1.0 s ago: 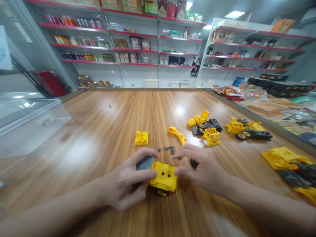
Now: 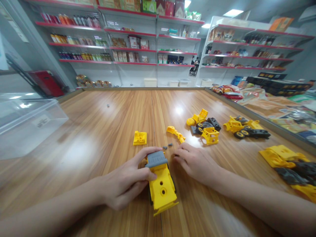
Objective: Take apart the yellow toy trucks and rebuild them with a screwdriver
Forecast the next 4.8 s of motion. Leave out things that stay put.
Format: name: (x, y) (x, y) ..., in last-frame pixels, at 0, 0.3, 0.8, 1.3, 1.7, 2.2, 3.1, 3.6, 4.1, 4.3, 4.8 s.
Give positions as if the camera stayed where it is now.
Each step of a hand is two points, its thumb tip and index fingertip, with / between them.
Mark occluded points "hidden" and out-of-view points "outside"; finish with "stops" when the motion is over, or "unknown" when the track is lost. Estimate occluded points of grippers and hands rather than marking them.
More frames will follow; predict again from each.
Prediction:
yellow toy truck with grey cab roof: (161, 180) (161, 180) (160, 176) (162, 183) (164, 184) (164, 190) (163, 170) (164, 179) (162, 176) (162, 176) (160, 180)
black toy screwdriver: hidden hidden (185, 173) (188, 171) (192, 176) (191, 178) (191, 177) (193, 179) hidden hidden hidden
left hand: (144, 184)/(158, 181) (149, 217)/(155, 181) (154, 194)/(162, 174) (152, 186)/(161, 178) (150, 182)/(162, 177) (148, 191)/(161, 197) (144, 184)/(164, 174) (141, 185)/(162, 178) (144, 181)/(160, 175) (144, 180)/(161, 176) (148, 189)/(163, 183)
right hand: (178, 158)/(176, 158) (179, 158)/(178, 161) (180, 174)/(173, 178) (180, 175)/(174, 178) (182, 180)/(167, 177) (181, 181)/(168, 179) (181, 179)/(167, 175) (181, 181)/(166, 178) (188, 189)/(173, 194) (187, 190)/(172, 194) (190, 187)/(179, 192)

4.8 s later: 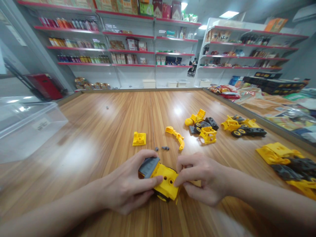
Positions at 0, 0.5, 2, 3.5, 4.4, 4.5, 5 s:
yellow toy truck with grey cab roof: (159, 178) (159, 171) (158, 169) (158, 165) (161, 169) stops
black toy screwdriver: hidden (198, 169) (200, 171) hidden (189, 170) stops
left hand: (148, 188)/(162, 181) (151, 178)/(162, 173) (149, 163)/(163, 160) (150, 158)/(160, 158) (153, 162)/(158, 164) stops
right hand: (188, 184)/(178, 189) (187, 168)/(177, 169) (187, 165)/(179, 161) (180, 172)/(169, 164) (173, 167)/(176, 170) (174, 165)/(176, 168) (177, 164)/(182, 173)

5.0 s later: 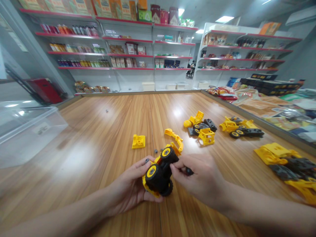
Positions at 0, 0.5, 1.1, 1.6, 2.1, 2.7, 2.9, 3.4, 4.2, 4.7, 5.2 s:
yellow toy truck with grey cab roof: (159, 171) (160, 171) (161, 172) (161, 172) (161, 170) (160, 171) (160, 170) (158, 168) (158, 168) (158, 168) (155, 164)
black toy screwdriver: (188, 171) (186, 173) (184, 172) (188, 170) (185, 170) (190, 164) (192, 154) (185, 165) (181, 157) (180, 161) (182, 156)
left hand: (152, 165)/(157, 168) (153, 165)/(157, 167) (152, 167)/(156, 169) (153, 166)/(157, 168) (156, 168)/(156, 168) (153, 166)/(159, 168) (151, 162)/(162, 164) (150, 159)/(163, 163) (150, 159)/(164, 163) (150, 160)/(163, 163) (148, 172)/(150, 160)
right hand: (176, 166)/(181, 175) (172, 171)/(173, 175) (172, 171)/(175, 175) (176, 166)/(179, 175) (178, 164)/(180, 172) (176, 163)/(177, 163) (182, 158)/(180, 151) (181, 173)/(184, 164) (177, 164)/(175, 153) (176, 166)/(174, 157) (177, 160)/(176, 151)

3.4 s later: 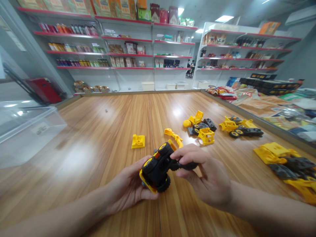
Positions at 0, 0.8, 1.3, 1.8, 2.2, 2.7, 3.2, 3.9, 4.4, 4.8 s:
yellow toy truck with grey cab roof: (157, 168) (158, 168) (157, 168) (154, 164) (153, 156) (152, 155) (148, 157) (146, 152) (147, 153) (150, 157)
black toy screwdriver: (185, 165) (181, 157) (179, 160) (181, 156) hidden hidden hidden hidden hidden hidden
left hand: (150, 159)/(163, 163) (150, 159)/(163, 163) (150, 160)/(162, 162) (148, 172)/(150, 159) (147, 170)/(154, 155) (143, 169)/(155, 156) (136, 169)/(147, 158) (138, 162)/(146, 153) (137, 164)/(148, 155) (138, 170)/(150, 159)
right hand: (181, 172)/(183, 164) (177, 163)/(175, 153) (176, 166)/(173, 157) (177, 159)/(176, 151) (168, 154)/(168, 152) (163, 145)/(160, 143) (161, 144)/(158, 149) (162, 147)/(158, 141) (160, 151)/(156, 143) (160, 148)/(157, 142)

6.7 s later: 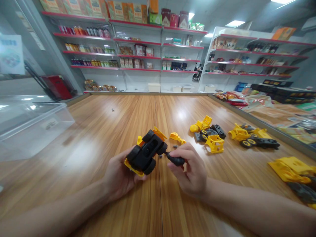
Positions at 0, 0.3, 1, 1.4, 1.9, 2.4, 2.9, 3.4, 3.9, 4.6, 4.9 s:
yellow toy truck with grey cab roof: (146, 153) (147, 154) (151, 160) (151, 159) (143, 155) (153, 161) (154, 167) (152, 169) (149, 171) stops
black toy screwdriver: (175, 159) (178, 162) (172, 153) (172, 154) (180, 145) (185, 148) (179, 156) (175, 158) (175, 160) (176, 155) (178, 160)
square yellow mounting plate: (140, 140) (140, 140) (140, 140) (140, 140) (140, 140) (140, 140) (140, 140) (140, 140) (140, 140) (142, 141) (136, 145)
left hand: (140, 152)/(148, 151) (142, 150)/(151, 148) (144, 151)/(156, 159) (145, 150)/(155, 158) (138, 151)/(140, 149) (146, 166)/(153, 157) (147, 171)/(154, 159) (148, 173)/(154, 158) (133, 144)/(138, 141) (142, 144)/(141, 142) (132, 153)/(133, 149)
right hand: (171, 166)/(171, 157) (176, 167)/(176, 157) (171, 157)/(171, 150) (168, 158)/(170, 150) (179, 149)/(179, 141) (183, 149)/(182, 147) (174, 158)/(172, 159) (169, 159)/(165, 160) (168, 163)/(164, 162) (168, 156)/(165, 156) (163, 162)/(164, 148)

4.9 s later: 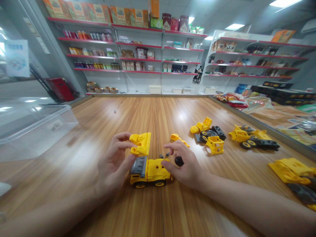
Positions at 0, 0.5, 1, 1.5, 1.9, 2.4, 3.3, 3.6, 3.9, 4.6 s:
yellow toy truck with grey cab roof: (151, 172) (149, 170) (148, 170) (149, 171) (149, 171) (149, 170) (150, 168) (149, 166) stops
black toy screwdriver: (179, 161) (177, 169) (176, 166) (174, 165) (174, 165) (176, 165) (176, 165) (178, 170) (177, 166) (176, 161)
square yellow mounting plate: (141, 144) (157, 163) (158, 163) (157, 164) (159, 163) (160, 164) (159, 161) (157, 167) (159, 162) (159, 159)
left hand: (134, 153)/(135, 149) (147, 174)/(155, 169) (144, 165)/(150, 155) (146, 165)/(152, 156) (148, 167)/(154, 159) (147, 166)/(155, 162) (149, 166)/(153, 155) (147, 161)/(149, 153) (153, 169)/(153, 156) (149, 162)/(152, 156)
right hand: (164, 163)/(165, 148) (159, 181)/(162, 149) (163, 177)/(160, 154) (162, 176)/(160, 155) (162, 176)/(165, 157) (162, 178)/(165, 158) (162, 172)/(165, 151) (166, 178)/(160, 161) (158, 180)/(161, 160) (163, 166)/(165, 151)

